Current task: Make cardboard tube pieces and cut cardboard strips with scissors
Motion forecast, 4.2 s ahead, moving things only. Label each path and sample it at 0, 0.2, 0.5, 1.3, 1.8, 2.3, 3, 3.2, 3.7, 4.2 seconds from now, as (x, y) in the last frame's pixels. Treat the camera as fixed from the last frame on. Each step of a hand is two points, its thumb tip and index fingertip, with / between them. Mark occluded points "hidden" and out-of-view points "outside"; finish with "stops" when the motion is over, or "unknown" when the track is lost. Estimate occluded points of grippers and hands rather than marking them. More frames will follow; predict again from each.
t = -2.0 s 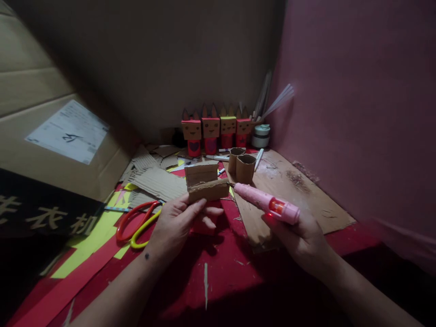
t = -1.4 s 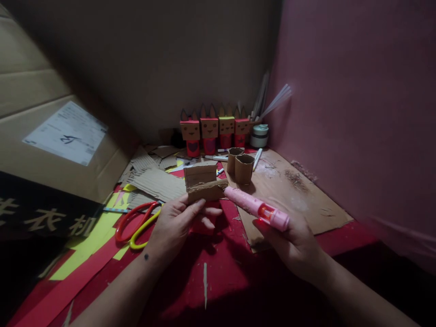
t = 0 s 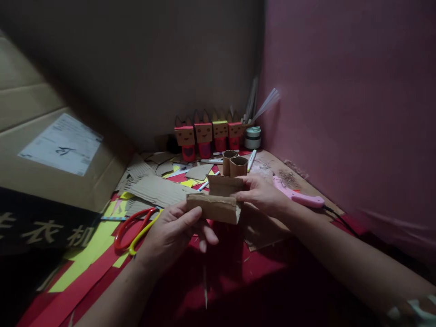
small cardboard piece forming a tube: (218, 201) (213, 207) (214, 212) (214, 216) (215, 218) (215, 218) (211, 202) (209, 204) (204, 199) (202, 198)
right hand: (231, 198)/(217, 186) (230, 206)/(209, 191) (229, 210)/(208, 195) (235, 215)/(207, 204) (233, 216)/(207, 206) (235, 214)/(206, 203) (222, 202)/(232, 210) (221, 206)/(231, 214) (208, 207)/(207, 202) (205, 206)/(200, 198)

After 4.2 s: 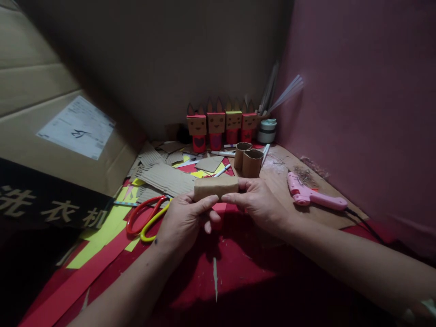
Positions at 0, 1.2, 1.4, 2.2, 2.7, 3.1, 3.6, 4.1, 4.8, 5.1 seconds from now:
small cardboard piece forming a tube: (216, 189) (216, 183) (219, 185) (218, 195) (219, 198) (212, 189) (218, 179) stops
left hand: (220, 196)/(220, 197) (212, 189)/(214, 189) (216, 191)/(218, 193) (231, 212)/(223, 231) (229, 209)/(228, 224) (218, 190)/(220, 196) (224, 188)/(223, 184) (225, 187)/(221, 182) (221, 188)/(218, 183) (214, 191)/(206, 186)
right hand: (220, 197)/(215, 189) (224, 189)/(225, 192) (229, 191)/(229, 191) (221, 215)/(211, 189) (227, 215)/(214, 194) (224, 211)/(226, 166) (230, 184)/(226, 189) (231, 183)/(236, 196) (233, 182)/(236, 193) (236, 178)/(237, 188)

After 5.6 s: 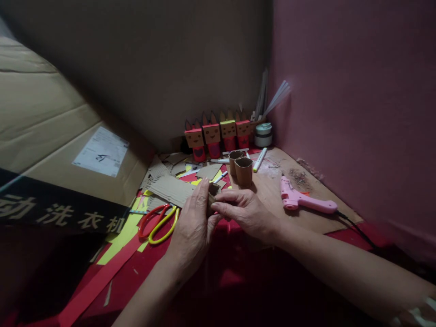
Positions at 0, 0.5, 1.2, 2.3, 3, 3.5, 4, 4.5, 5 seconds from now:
small cardboard piece forming a tube: (211, 196) (206, 202) (214, 198) (214, 206) (198, 198) (206, 197) (203, 199) (207, 199) (210, 202)
left hand: (218, 211)/(209, 179) (212, 214)/(204, 187) (216, 224)/(198, 183) (223, 215)/(217, 226) (196, 200)/(197, 197) (209, 206)/(209, 199) (211, 206)/(206, 197) (215, 209)/(213, 199) (217, 213)/(223, 206)
right hand: (213, 208)/(213, 215) (211, 214)/(208, 216) (205, 218)/(206, 192) (209, 226)/(206, 205) (211, 208)/(213, 203) (214, 204)/(209, 201) (218, 190)/(219, 197) (218, 194)/(217, 196) (215, 202)/(219, 201)

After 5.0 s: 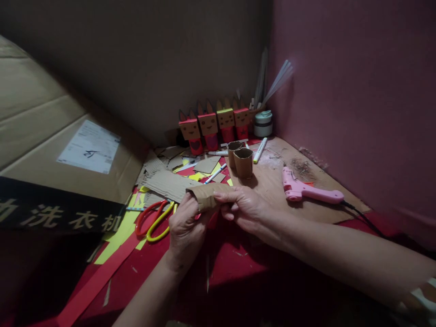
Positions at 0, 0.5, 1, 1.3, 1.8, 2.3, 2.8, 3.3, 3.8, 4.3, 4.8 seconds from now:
small cardboard piece forming a tube: (207, 196) (208, 199) (202, 202) (210, 207) (215, 221) (214, 211) (213, 200) (213, 200) (195, 187) (206, 183) (206, 174)
left hand: (216, 208)/(221, 200) (208, 214)/(214, 222) (202, 217)/(205, 228) (206, 221)/(210, 210) (205, 227)/(210, 220) (204, 217)/(207, 205) (213, 208)/(213, 214) (213, 218)/(213, 218) (198, 188)/(196, 187) (211, 187)/(212, 191) (200, 182)/(196, 187)
right hand: (213, 197)/(217, 195) (218, 180)/(218, 185) (214, 230)/(199, 181) (207, 231)/(199, 202) (230, 255)/(210, 235) (229, 230)/(202, 210) (209, 226)/(203, 204) (210, 229)/(205, 198) (213, 193)/(223, 182) (214, 186)/(219, 192) (235, 171)/(236, 172)

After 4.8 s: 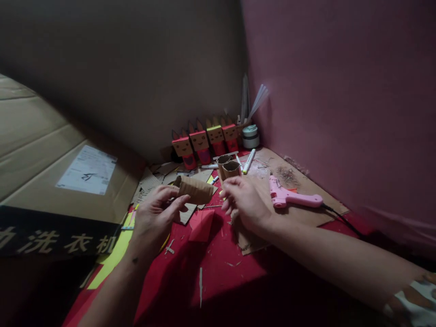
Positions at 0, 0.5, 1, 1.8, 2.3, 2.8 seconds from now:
small cardboard piece forming a tube: (193, 190) (246, 183) (252, 166) (247, 166) stops
left hand: (189, 197)/(187, 202) (234, 192)/(237, 180) (212, 194)/(212, 190) (209, 197)/(210, 194) (182, 188)/(183, 187) (191, 216)/(189, 208)
right hand: (222, 184)/(224, 185) (245, 202)/(235, 173) (255, 173)/(251, 157) (249, 174)/(237, 155) (203, 198)/(204, 202) (205, 216)/(209, 222)

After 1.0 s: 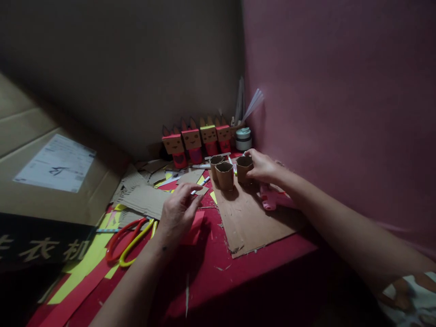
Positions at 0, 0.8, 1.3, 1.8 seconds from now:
left hand: (203, 195)/(203, 191) (200, 198)/(201, 195) (171, 188)/(172, 187) (179, 218)/(177, 210)
right hand: (247, 175)/(244, 160) (242, 176)/(230, 156) (194, 200)/(195, 204) (194, 218)/(199, 225)

